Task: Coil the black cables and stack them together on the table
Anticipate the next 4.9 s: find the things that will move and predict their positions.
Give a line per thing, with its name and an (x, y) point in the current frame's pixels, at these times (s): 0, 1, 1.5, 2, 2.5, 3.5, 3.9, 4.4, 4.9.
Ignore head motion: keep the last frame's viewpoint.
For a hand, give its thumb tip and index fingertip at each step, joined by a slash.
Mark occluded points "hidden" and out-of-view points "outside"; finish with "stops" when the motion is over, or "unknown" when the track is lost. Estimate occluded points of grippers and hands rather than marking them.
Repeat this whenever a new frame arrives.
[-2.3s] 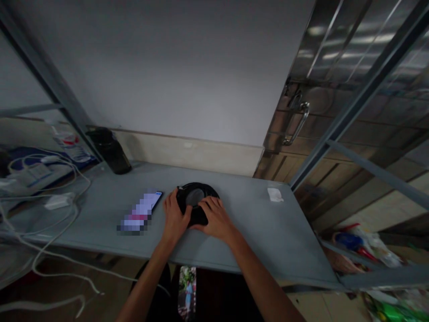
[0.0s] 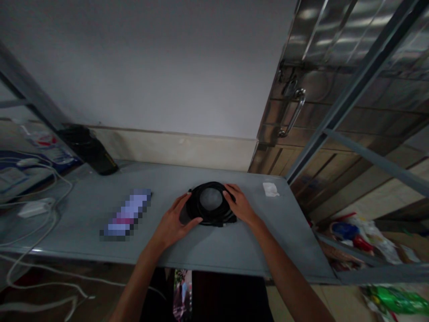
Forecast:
left hand: (199, 217)/(191, 194) (186, 193)/(188, 191) (185, 198)/(188, 200) (188, 199)/(190, 200) stops
right hand: (224, 192)/(220, 185) (234, 185)/(232, 182) stops

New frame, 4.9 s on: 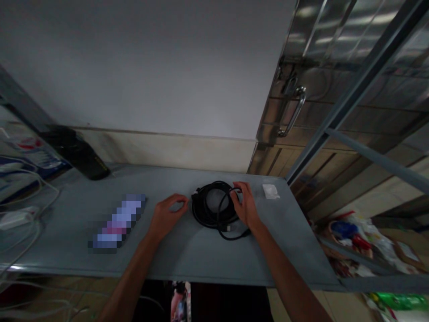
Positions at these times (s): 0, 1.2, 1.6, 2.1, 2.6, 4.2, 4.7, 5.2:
bundle of coiled black cables: (214, 203) (214, 203) (214, 203) (215, 204) (225, 190) stops
black cable: (232, 215) (232, 240) (232, 241) hidden hidden (208, 270) (220, 263) (227, 260)
left hand: (186, 203)/(188, 202) (183, 196)/(184, 201) (183, 198)/(184, 201) (183, 200)/(183, 202) (186, 201)/(186, 204) (117, 271)/(114, 277) unknown
right hand: (233, 191)/(233, 185) (225, 251)/(213, 234) (226, 264)/(216, 258) (199, 224)/(205, 207) (215, 200)/(220, 199) (293, 225)/(268, 224) unknown

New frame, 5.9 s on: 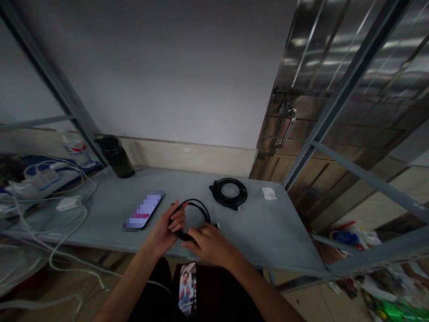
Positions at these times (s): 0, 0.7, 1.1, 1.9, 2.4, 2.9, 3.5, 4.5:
black cable: (192, 220) (198, 195) (199, 193) (197, 191) (200, 190) (196, 190) (191, 193) (191, 193)
black cable: hidden hidden hidden hidden (234, 185) (239, 182) (278, 167) (229, 223)
left hand: (181, 204)/(186, 204) (189, 197)/(178, 187) (204, 210)/(205, 205) (202, 209)/(202, 203) (203, 208)/(202, 204) (202, 207)/(201, 204) (211, 219)/(206, 200) (221, 272)/(226, 254)
right hand: (182, 246)/(187, 238) (204, 211)/(199, 209) (204, 211)/(203, 201) (219, 200)/(223, 198) (229, 190)/(229, 192) (246, 183)/(244, 187) (301, 164)/(295, 181) (227, 219)/(232, 219)

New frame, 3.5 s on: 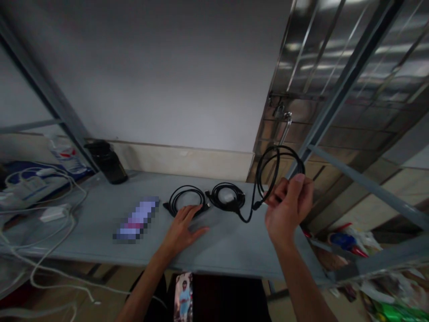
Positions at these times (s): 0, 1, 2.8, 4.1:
black cable: (275, 174) (226, 232) (235, 239) (200, 216)
left hand: (207, 228)/(202, 208) (218, 287)/(223, 266) (138, 221)/(147, 219) (194, 209)/(195, 212)
right hand: (299, 172)/(293, 189) (224, 228)/(229, 228) (393, 277)/(389, 256) (191, 246)/(195, 238)

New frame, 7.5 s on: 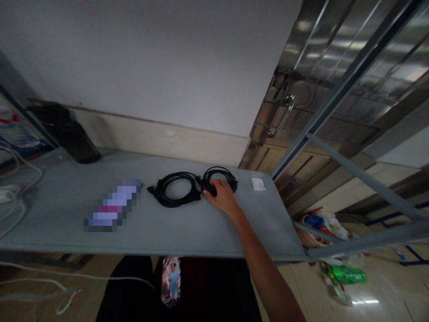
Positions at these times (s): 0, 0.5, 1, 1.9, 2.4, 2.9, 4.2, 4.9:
black cable: (220, 178) (225, 179) (259, 158) (213, 232) (220, 241) (225, 248) (179, 192) (181, 191)
right hand: (206, 191)/(210, 185) (222, 185)/(224, 187) (276, 147)/(273, 157) (313, 234)/(297, 232) unknown

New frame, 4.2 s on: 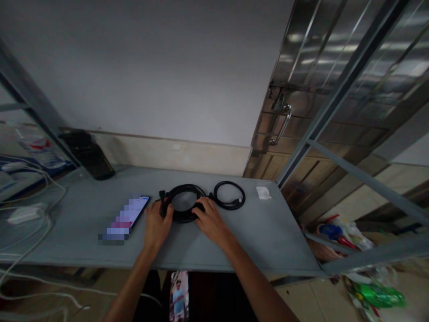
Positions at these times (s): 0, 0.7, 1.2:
left hand: (172, 204)/(170, 202) (187, 213)/(185, 198) (191, 218)/(195, 210)
right hand: (196, 217)/(191, 211) (202, 211)/(204, 197) (206, 209)/(210, 191)

